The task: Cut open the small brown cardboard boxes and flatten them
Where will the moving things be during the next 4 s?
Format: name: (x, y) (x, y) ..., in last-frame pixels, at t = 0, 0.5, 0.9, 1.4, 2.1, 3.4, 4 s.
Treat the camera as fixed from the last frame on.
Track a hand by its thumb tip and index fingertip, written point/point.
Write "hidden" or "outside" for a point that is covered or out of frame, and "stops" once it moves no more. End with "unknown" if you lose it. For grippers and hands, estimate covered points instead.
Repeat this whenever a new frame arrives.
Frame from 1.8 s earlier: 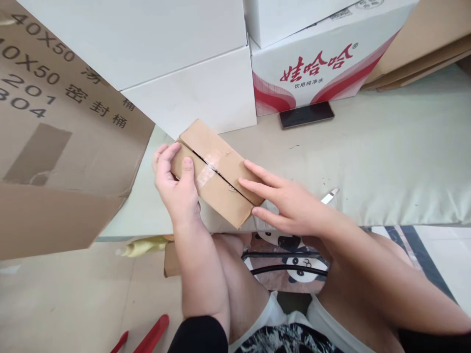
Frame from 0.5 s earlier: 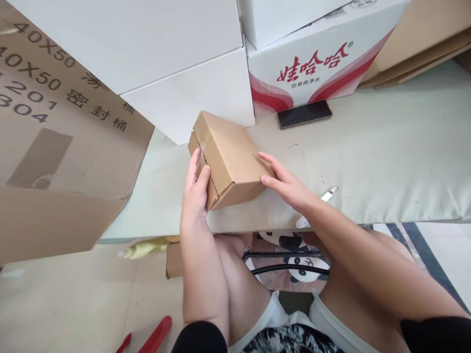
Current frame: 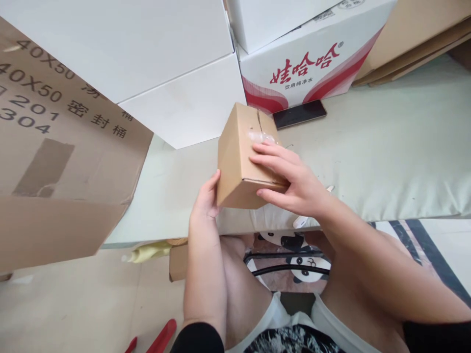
small brown cardboard box: (249, 159) (247, 161) (245, 164) (251, 164) (285, 170) stops
white utility knife: (313, 212) (313, 212) (313, 212) (297, 194) (373, 168) (346, 185) (380, 183)
left hand: (222, 168)/(231, 171) (224, 167)/(221, 158) (236, 181)/(241, 170) (241, 180)/(250, 173) (286, 204)/(291, 184) (281, 199)/(290, 179) (272, 192)/(285, 176)
right hand: (257, 191)/(245, 160) (254, 203)/(239, 191) (300, 172)/(295, 171) (291, 192)/(292, 194) (322, 137)/(312, 150) (296, 167)/(289, 169) (302, 174)/(298, 183)

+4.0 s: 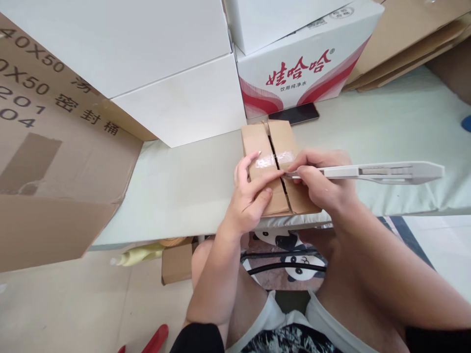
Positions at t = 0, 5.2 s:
small brown cardboard box: (278, 169) (251, 161)
white utility knife: (368, 173) (308, 159)
left hand: (268, 189)/(281, 174) (202, 158)/(200, 166)
right hand: (297, 171)/(293, 179) (260, 240)/(256, 235)

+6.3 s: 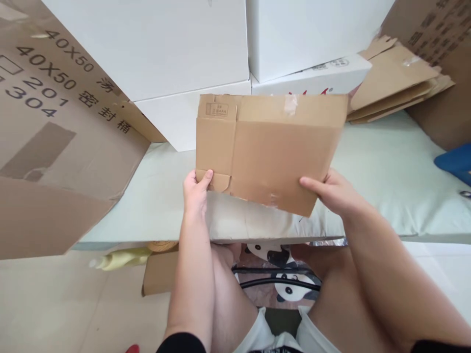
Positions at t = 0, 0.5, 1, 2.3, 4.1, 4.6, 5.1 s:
small brown cardboard box: (266, 152) (327, 116) (387, 81) stops
small brown cardboard box: (144, 123) (144, 123) (144, 123) (142, 119) (266, 170) (263, 170) (262, 173)
left hand: (215, 170)/(205, 171) (214, 173)/(212, 175) (228, 171)/(227, 172) (148, 187)/(147, 191) unknown

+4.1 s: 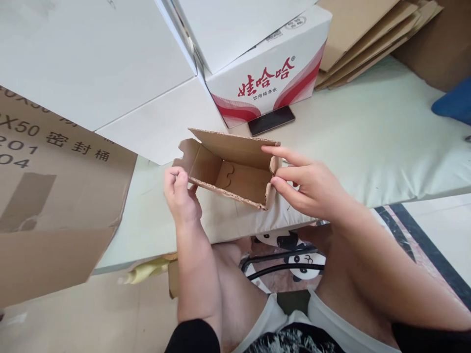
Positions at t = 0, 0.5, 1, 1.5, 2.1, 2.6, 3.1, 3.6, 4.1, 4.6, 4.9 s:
small brown cardboard box: (230, 172) (230, 172) (230, 174) (233, 173) (226, 163) (235, 164) (234, 165) (220, 161) (227, 163) stops
white utility knife: (281, 161) (281, 161) (281, 161) (281, 161) (281, 161) (281, 161) (281, 161) (282, 158) (312, 155) (317, 153) (308, 162)
right hand: (275, 178)/(286, 199) (265, 180)/(268, 159) (274, 172)/(267, 151) (272, 165)/(273, 141) (289, 154)/(275, 137) (258, 192)/(246, 169) (276, 166)/(269, 152) (284, 160)/(283, 162) (295, 142)/(278, 152) (292, 146)/(287, 149) (284, 154)/(283, 152)

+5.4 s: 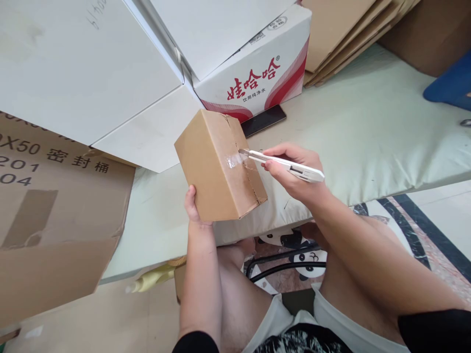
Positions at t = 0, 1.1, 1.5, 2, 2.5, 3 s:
small brown cardboard box: (220, 165) (205, 151) (198, 144) (229, 160) (240, 164) (243, 167)
white utility knife: (283, 165) (295, 146) hidden hidden hidden hidden
right hand: (264, 164)/(261, 161) (284, 155)/(287, 143) (258, 174)/(255, 151) (268, 158)/(278, 127) (258, 175)/(266, 146) (263, 174)/(274, 143)

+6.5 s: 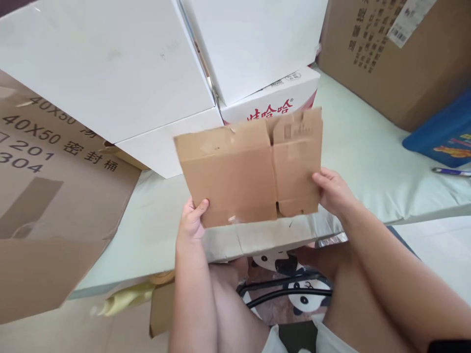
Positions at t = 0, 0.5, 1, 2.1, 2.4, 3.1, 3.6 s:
small brown cardboard box: (254, 170) (311, 199) (318, 83) hidden hidden hidden hidden
small brown cardboard box: (127, 157) (127, 157) (127, 157) (122, 145) (97, 169) (217, 223) (238, 217)
left hand: (208, 200)/(206, 192) (225, 200)/(227, 191) (225, 192)/(228, 191) (136, 220)/(136, 225) (97, 257)/(99, 262) (168, 205)/(171, 192) (197, 202)/(211, 201)
right hand: (308, 177)/(301, 181) (371, 243)/(370, 254) unknown

